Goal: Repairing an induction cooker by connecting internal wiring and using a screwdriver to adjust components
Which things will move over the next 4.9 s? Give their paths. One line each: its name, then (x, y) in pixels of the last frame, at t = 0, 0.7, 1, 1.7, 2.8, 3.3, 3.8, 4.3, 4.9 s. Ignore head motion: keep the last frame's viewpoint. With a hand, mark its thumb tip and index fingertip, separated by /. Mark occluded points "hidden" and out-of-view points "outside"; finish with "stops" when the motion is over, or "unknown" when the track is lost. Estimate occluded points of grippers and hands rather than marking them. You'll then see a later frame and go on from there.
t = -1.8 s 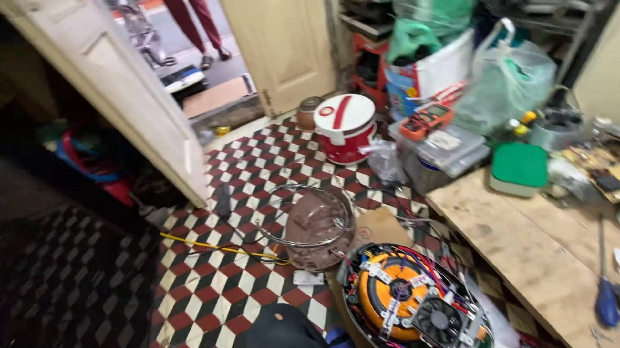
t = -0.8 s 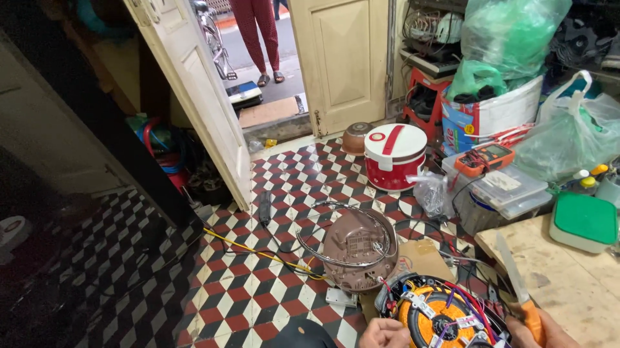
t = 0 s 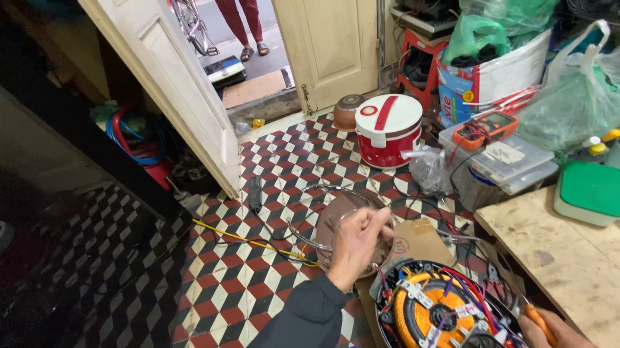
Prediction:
orange-handled knife: (528, 307) (526, 308) (525, 306) outside outside outside outside outside outside
left hand: (385, 214)/(387, 229) (360, 218)/(364, 216) (356, 216)/(359, 216) (403, 239)/(405, 257) outside outside outside outside outside
right hand: (524, 321)/(529, 311) (518, 313)/(526, 312) (520, 316)/(527, 315) outside outside outside outside outside outside

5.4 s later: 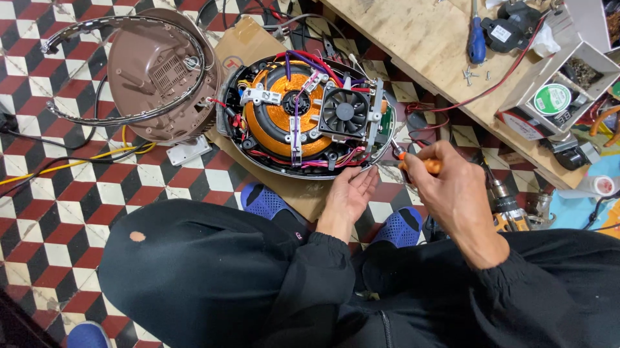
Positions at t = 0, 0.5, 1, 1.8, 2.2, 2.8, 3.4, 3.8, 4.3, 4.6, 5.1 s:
orange-handled knife: (412, 165) (412, 164) (435, 162) (443, 166) (428, 169) (418, 173) (409, 180) (407, 182) (401, 182) (408, 176) (603, 124)
right hand: (412, 158)/(417, 164) (411, 163)/(414, 162) (443, 157)/(443, 161) (437, 160)/(436, 163) (423, 164)/(430, 166) (421, 165)/(422, 173) (415, 177)/(413, 174) (406, 176)/(405, 175) (396, 193)/(397, 181) (403, 178)/(403, 171) (596, 139)/(606, 109)

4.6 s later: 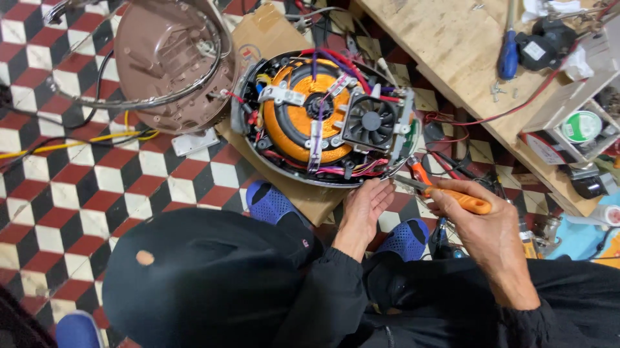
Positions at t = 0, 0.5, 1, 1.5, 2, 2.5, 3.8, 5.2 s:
orange-handled knife: (441, 195) outside (511, 169) (504, 168) (505, 166) (500, 169) (499, 151) (491, 181)
left hand: (373, 181)/(383, 181) (374, 185)/(382, 186) (402, 185)/(400, 187) (406, 184)/(402, 182) (407, 200)/(393, 178) (404, 202)/(390, 180) (407, 200)/(399, 179) (402, 190)/(405, 178)
right hand: (435, 197)/(435, 188) outside (506, 173)/(502, 155) (500, 175)/(495, 157) (501, 170)/(498, 155) (496, 170)/(492, 157) (498, 147)/(484, 145) (472, 172)/(467, 164)

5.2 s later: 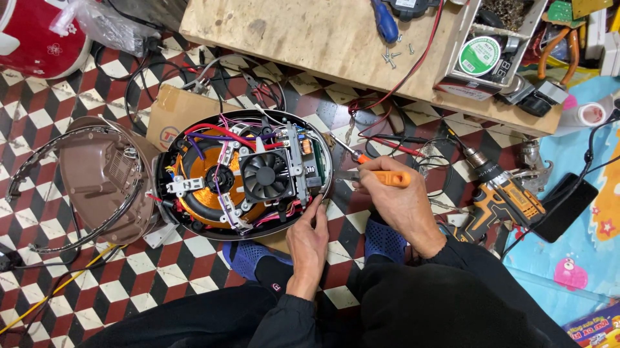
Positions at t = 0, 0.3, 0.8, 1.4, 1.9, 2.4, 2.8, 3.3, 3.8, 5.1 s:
orange-handled knife: (378, 178) (369, 172) (358, 179) (370, 188) (363, 198) (377, 202) (375, 188) (362, 186) (360, 174) (355, 172)
left hand: (321, 209)/(323, 194) (320, 210)/(323, 195) (321, 208)/(322, 193) (313, 215)/(308, 205) (304, 224)/(298, 222) (301, 215)/(295, 215) (308, 206)/(305, 206) (314, 202)/(311, 202) (314, 203)/(311, 203) (316, 202)/(316, 197)
right hand: (356, 177)/(351, 171) (347, 174)/(341, 169) (353, 182)/(339, 172) (362, 192)/(352, 191) (348, 200)/(348, 203) (361, 207)/(354, 190) (354, 183)/(350, 177) (346, 182)/(346, 178) (344, 172)/(347, 173) (333, 169)/(339, 170)

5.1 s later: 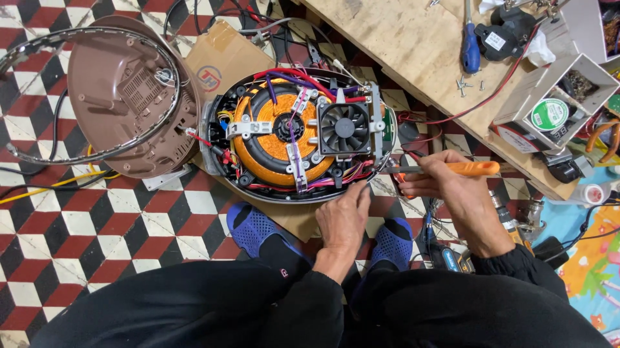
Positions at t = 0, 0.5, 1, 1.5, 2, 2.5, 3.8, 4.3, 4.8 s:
orange-handled knife: (444, 169) (435, 191) (439, 197) (434, 195) (433, 192) (437, 194) (601, 119) outside outside
left hand: (366, 191)/(365, 187) (371, 185)/(371, 172) (369, 186)/(368, 176) (369, 187)/(366, 183) (367, 187)/(366, 186) (365, 196)/(367, 180) (351, 132)/(359, 152) unknown
right hand: (424, 159)/(421, 164) (411, 188)/(412, 178) (421, 195)/(416, 189) (413, 195)/(413, 189) (411, 188)/(412, 187) (413, 193)/(409, 186) (594, 130)/(579, 126) outside outside

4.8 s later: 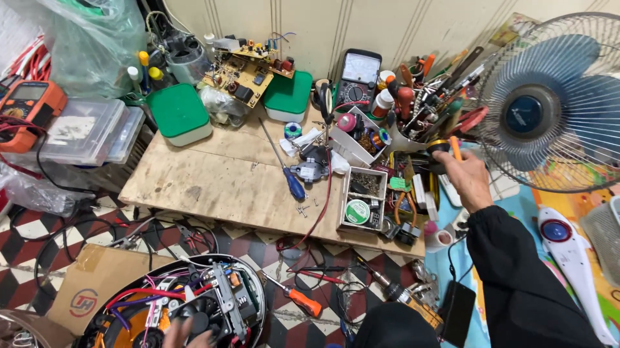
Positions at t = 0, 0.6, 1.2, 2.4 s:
orange-handled knife: (455, 150) outside outside outside
black flashlight with gold rim: (439, 156) (270, 342) outside outside
left hand: (211, 341)/(175, 317) (272, 340)/(284, 321) outside outside
right hand: (438, 154)/(446, 163) (314, 330)/(290, 344) outside outside/(282, 345)

